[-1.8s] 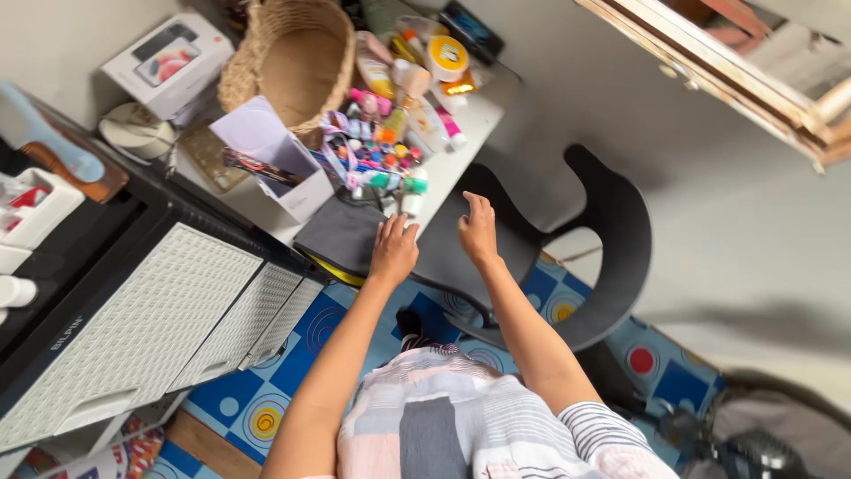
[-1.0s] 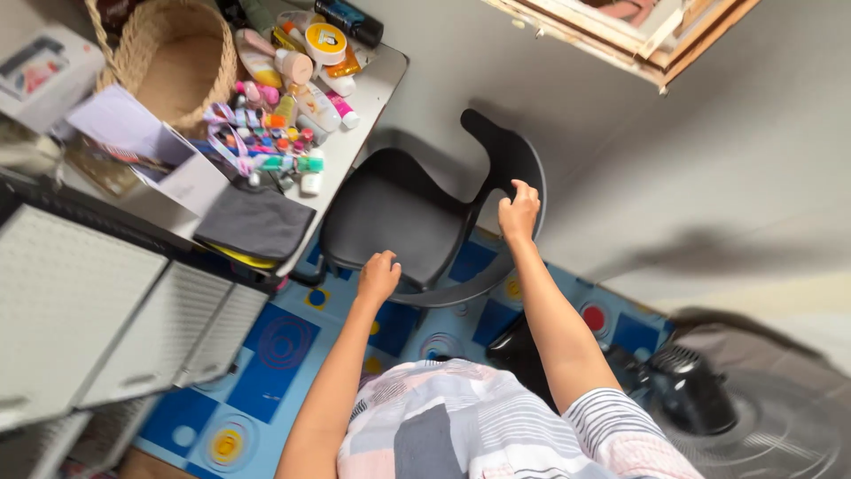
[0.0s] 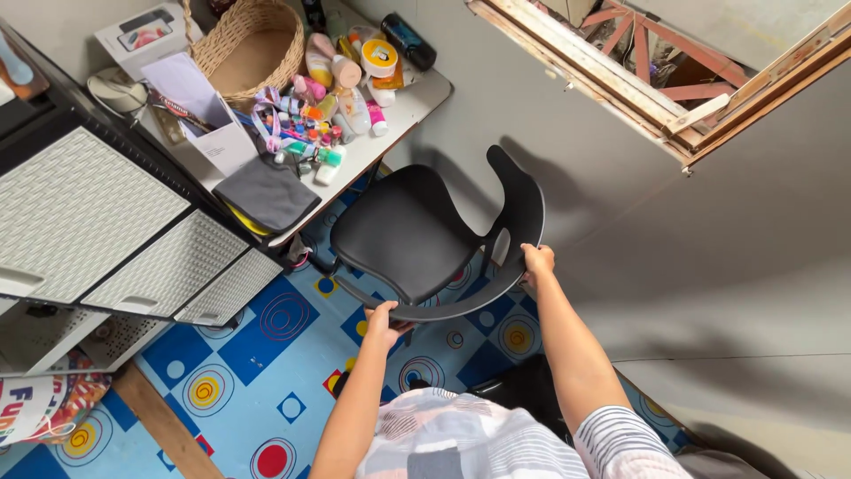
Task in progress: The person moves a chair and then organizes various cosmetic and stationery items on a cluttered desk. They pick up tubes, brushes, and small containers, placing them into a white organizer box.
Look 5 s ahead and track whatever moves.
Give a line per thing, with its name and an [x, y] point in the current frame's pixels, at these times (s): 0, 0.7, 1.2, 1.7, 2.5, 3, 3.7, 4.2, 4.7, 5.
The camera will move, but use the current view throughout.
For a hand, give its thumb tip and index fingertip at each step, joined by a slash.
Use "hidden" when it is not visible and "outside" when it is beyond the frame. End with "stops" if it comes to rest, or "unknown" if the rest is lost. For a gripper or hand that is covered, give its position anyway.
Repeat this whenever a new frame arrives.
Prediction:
black plastic chair: [428, 242] [428, 240] [428, 245] [431, 253] [366, 314] [280, 369] [245, 382] [251, 379] [239, 395] [210, 422]
left hand: [398, 303]/[376, 302] [400, 298]/[377, 303] [396, 313]/[370, 311] [394, 319]/[370, 315] [298, 420]/[273, 405] outside outside outside outside outside
right hand: [518, 243]/[532, 246] [513, 231]/[522, 239] [523, 224]/[532, 229] [528, 248]/[536, 247] [467, 326]/[474, 317] [362, 398]/[377, 383] [303, 435]/[326, 411] [303, 391]/[331, 375] [308, 400]/[322, 387] [269, 427]/[280, 411]

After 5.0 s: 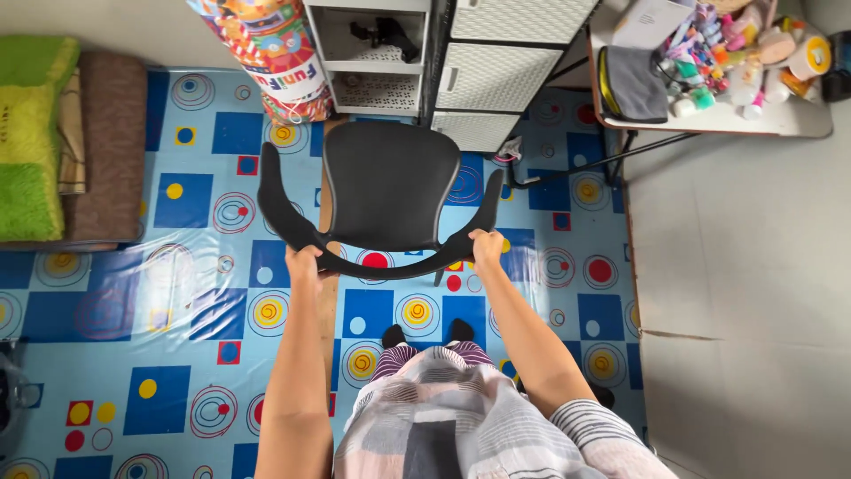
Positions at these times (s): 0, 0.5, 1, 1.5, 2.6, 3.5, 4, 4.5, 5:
black plastic chair: [386, 197] [378, 195] [365, 193] [353, 198] stops
white organizer box: [649, 21] [649, 21] [649, 21] [649, 21] [649, 21] outside outside outside outside
left hand: [320, 251]/[303, 237] [310, 260]/[276, 237] [423, 234]/[427, 218] [539, 203]/[551, 194] [666, 88]/[673, 80] [686, 7]/outside outside [628, 10]/outside outside
right hand: [469, 232]/[476, 231] [459, 237]/[466, 237] [499, 231]/[505, 227] [589, 230]/[585, 223] [709, 106]/[704, 100] [698, 32]/[697, 21] outside outside outside

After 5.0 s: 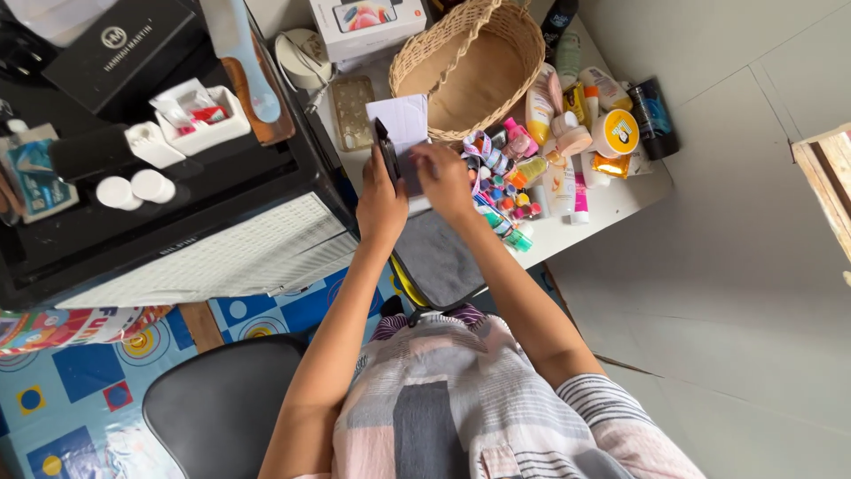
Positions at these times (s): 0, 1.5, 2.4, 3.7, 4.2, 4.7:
green bottle with purple lanyard: [505, 228] [505, 240] [585, 96] [544, 103] [504, 140] [495, 142]
left hand: [398, 179]/[373, 143] [476, 227]/[478, 207] [497, 159]/[508, 157] [530, 126]/[540, 101] [504, 148]/[514, 121] [481, 148]/[489, 133]
right hand: [420, 158]/[409, 148] [485, 250]/[505, 219] [583, 131]/[592, 91] [524, 141]/[529, 130] [477, 180]/[486, 155] [469, 202]/[481, 180]

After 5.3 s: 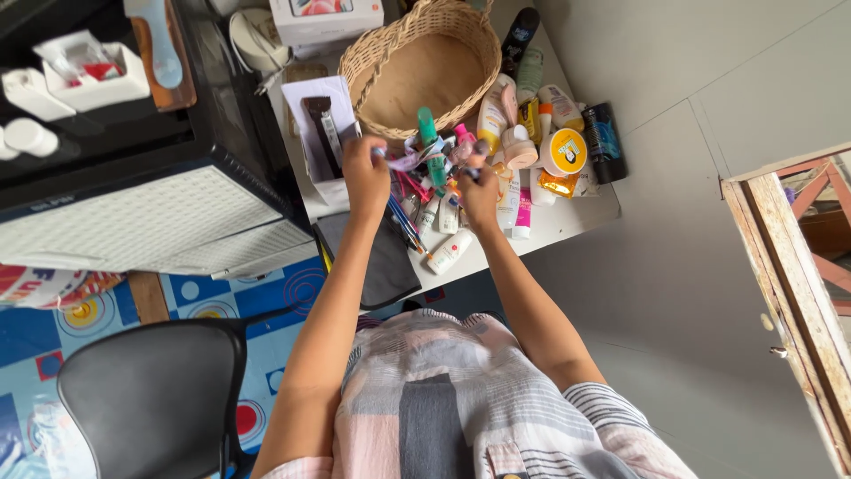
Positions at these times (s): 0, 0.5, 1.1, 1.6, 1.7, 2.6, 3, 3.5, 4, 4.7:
strip of small paint pots: [472, 169] [449, 102] [376, 106] [375, 125] [374, 124] [352, 141] [352, 141] [352, 141] [352, 141] hidden
strip of small paint pots: [459, 217] [459, 217] [459, 217] [459, 217] [459, 217] [459, 217] [459, 217] [439, 206] [440, 153] [352, 124]
left hand: [378, 155]/[383, 145] [389, 156]/[391, 149] [328, 155]/[334, 149] [338, 168]/[344, 159] [331, 164]/[336, 152] [338, 154]/[319, 114] [365, 159]/[364, 126] [415, 208]/[424, 195] [369, 171]/[376, 155] [347, 168]/[348, 137]
right hand: [461, 178]/[458, 173] [428, 113]/[431, 97] [364, 112]/[376, 104] [367, 129]/[380, 123] [364, 126]/[378, 120] [377, 147]/[380, 130] [461, 190]/[456, 186] [443, 212]/[444, 194] [426, 178]/[431, 159] [347, 142]/[354, 126]

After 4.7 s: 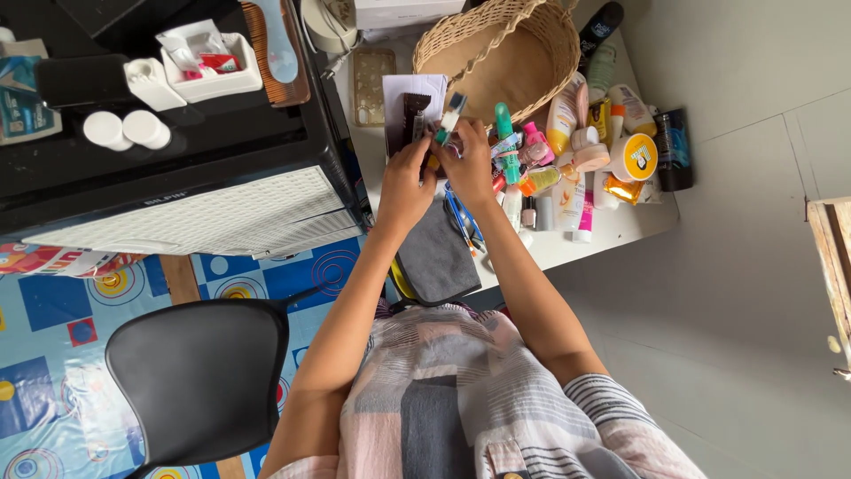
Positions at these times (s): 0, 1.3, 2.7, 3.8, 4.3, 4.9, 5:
strip of small paint pots: [447, 124] [444, 129] [429, 140] stops
black makeup brush: [412, 117] [412, 117] [412, 117] [412, 117] [395, 118] [411, 117] [412, 116]
blue paintbrush: [460, 220] [460, 220] [460, 198] [482, 189] [495, 132] [467, 117] [451, 121]
left hand: [430, 166]/[434, 135] [429, 162]/[426, 119] [424, 166]/[410, 131] [473, 180]/[473, 185] [398, 138]/[387, 111] [407, 128]/[403, 125] [412, 139]/[407, 138]
right hand: [433, 139]/[442, 124] [443, 146]/[448, 142] [453, 204]/[459, 203] [467, 192]/[470, 189] [486, 143]/[486, 139] [459, 126]/[458, 123] [447, 131]/[451, 131]

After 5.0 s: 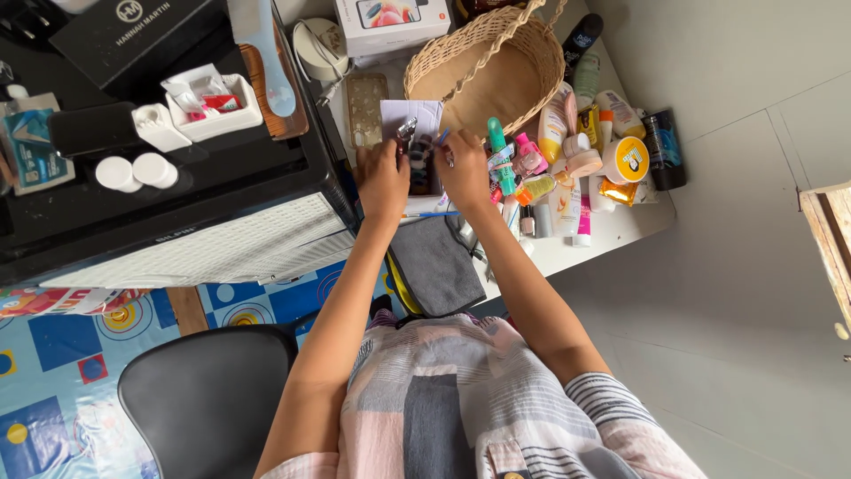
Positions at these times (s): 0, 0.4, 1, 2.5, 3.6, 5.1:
black makeup brush: [404, 137] [413, 133] [407, 132] [380, 145] [374, 135] [374, 143]
left hand: [405, 158]/[400, 158] [423, 167]/[409, 153] [415, 164]/[404, 145] [389, 171]/[366, 124] [388, 169]/[386, 126] [436, 199]/[441, 182]
right hand: [438, 149]/[442, 148] [435, 156]/[436, 146] [420, 161]/[422, 145] [399, 151]/[397, 145] [409, 164]/[394, 153] [482, 205]/[484, 202]

